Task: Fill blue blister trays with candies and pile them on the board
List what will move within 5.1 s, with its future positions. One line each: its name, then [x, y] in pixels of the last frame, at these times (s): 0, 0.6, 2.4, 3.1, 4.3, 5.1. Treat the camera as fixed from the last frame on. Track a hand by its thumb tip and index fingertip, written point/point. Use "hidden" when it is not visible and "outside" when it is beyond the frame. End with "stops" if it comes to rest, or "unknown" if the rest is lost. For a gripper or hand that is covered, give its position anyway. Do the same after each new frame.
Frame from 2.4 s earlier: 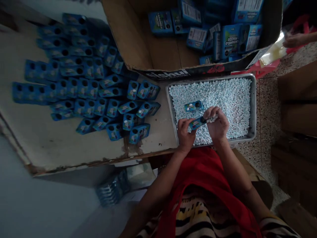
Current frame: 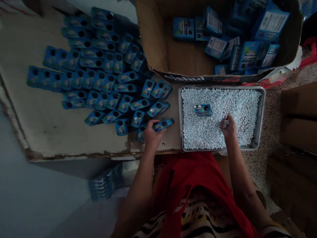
blue candy box: [202, 110] [202, 114] [84, 148] hidden [103, 132] [103, 132]
blue candy box: hidden hidden hidden hidden [207, 122] [204, 106]
blue candy box: hidden hidden hidden hidden [224, 125] [210, 113]
left hand: [165, 130]/[160, 123] [204, 116]/[202, 110] [94, 137]/[74, 147] [190, 39]/[191, 15] [206, 106]/[218, 99] unknown

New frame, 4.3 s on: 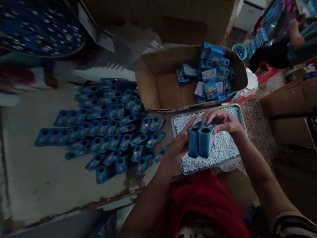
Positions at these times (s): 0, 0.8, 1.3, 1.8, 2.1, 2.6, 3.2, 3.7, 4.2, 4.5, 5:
blue candy box: [194, 141] [193, 128] [193, 124] [196, 127] [195, 133] [195, 134] [193, 134] [188, 134] [198, 124] [196, 133] [196, 136]
blue candy box: [206, 140] [200, 132] [198, 130] [198, 134] [197, 139] [197, 141] [195, 139] [193, 137] [203, 128] [198, 139] [198, 142]
right hand: [212, 135]/[205, 124] [197, 126]/[194, 122] [217, 135]/[218, 128] unknown

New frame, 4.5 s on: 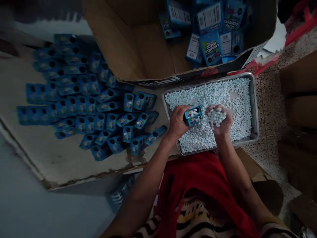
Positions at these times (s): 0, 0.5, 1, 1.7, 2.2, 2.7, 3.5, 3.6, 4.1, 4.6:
blue candy box: [193, 113] [193, 117] [185, 114] [188, 111] [194, 115] [193, 118] [190, 119] [189, 116] [197, 105] [197, 103]
blue candy box: [195, 120] [195, 125] [191, 119] [190, 118] [195, 123] [196, 125] [192, 127] stops
left hand: [199, 123]/[190, 109] [197, 127]/[192, 113] [197, 118]/[181, 111] [190, 120]/[184, 107] [200, 125]/[192, 111] [199, 137]/[190, 114] [190, 116]/[189, 115] [189, 113]/[188, 112] [190, 100]/[196, 100] [200, 109]/[199, 99]
right hand: [224, 107]/[218, 111] [202, 114]/[192, 118] [214, 128]/[221, 121] [220, 107]/[216, 110] [209, 108]/[203, 114] [208, 118]/[205, 114] [207, 101]/[212, 94] [201, 102]/[207, 94] [222, 104]/[220, 105] [211, 100]/[210, 103]

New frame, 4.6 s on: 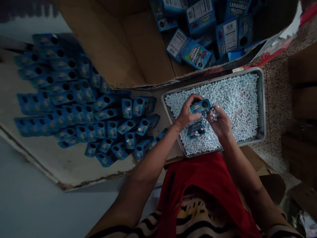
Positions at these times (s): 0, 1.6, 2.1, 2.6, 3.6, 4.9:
blue candy box: [200, 106] [122, 153] [107, 164] [89, 161] stops
blue candy box: [196, 130] [196, 130] [196, 130] [196, 130] [196, 127] [169, 137]
left hand: [203, 114]/[202, 102] [115, 171]/[96, 171] [96, 169]/[93, 179] unknown
right hand: [215, 105]/[214, 107] [217, 134]/[221, 129] [221, 127]/[224, 133] [215, 128]/[217, 125] [208, 136]/[208, 134] [210, 124]/[209, 115]

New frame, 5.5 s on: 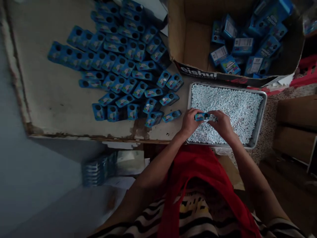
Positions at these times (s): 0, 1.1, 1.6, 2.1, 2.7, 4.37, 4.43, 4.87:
blue candy box: [203, 116] [43, 100] [87, 100] stops
blue candy box: [219, 55] [219, 55] [219, 55] [211, 63] [198, 76] [186, 133] [188, 127] [196, 99]
blue candy box: [230, 65] [230, 65] [228, 68] [238, 60] [224, 97] [195, 126] [195, 120] [194, 91]
left hand: [203, 120]/[203, 114] [54, 89]/[10, 92] [141, 41]/[136, 33] unknown
right hand: [210, 120]/[208, 114] [224, 105]/[224, 103] [227, 73]/[234, 64] [244, 64]/[247, 56] [226, 100]/[226, 102] [203, 125]/[201, 130] [208, 117]/[208, 120] [210, 110]/[209, 105]

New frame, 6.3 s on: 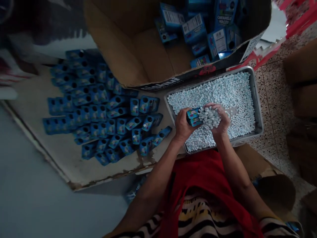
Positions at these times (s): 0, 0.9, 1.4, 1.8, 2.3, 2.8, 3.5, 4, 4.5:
blue candy box: [196, 121] [195, 121] [195, 108] [207, 122] [200, 125] [195, 121] [193, 123] [192, 124] [190, 121]
blue candy box: [194, 113] [193, 114] [195, 100] [209, 113] [199, 118] [192, 114] [190, 115] [189, 117] [186, 113]
left hand: [202, 123]/[192, 110] [201, 123]/[190, 108] [200, 115]/[194, 97] [212, 130]/[210, 108] [206, 130]/[200, 114] [205, 125]/[192, 109] unknown
right hand: [217, 108]/[209, 109] [213, 111]/[194, 108] [219, 93]/[223, 85] [225, 101]/[220, 103] [222, 104]/[215, 104] [216, 116]/[212, 125] [204, 106]/[206, 103] [199, 110]/[191, 114] [204, 126]/[210, 114]

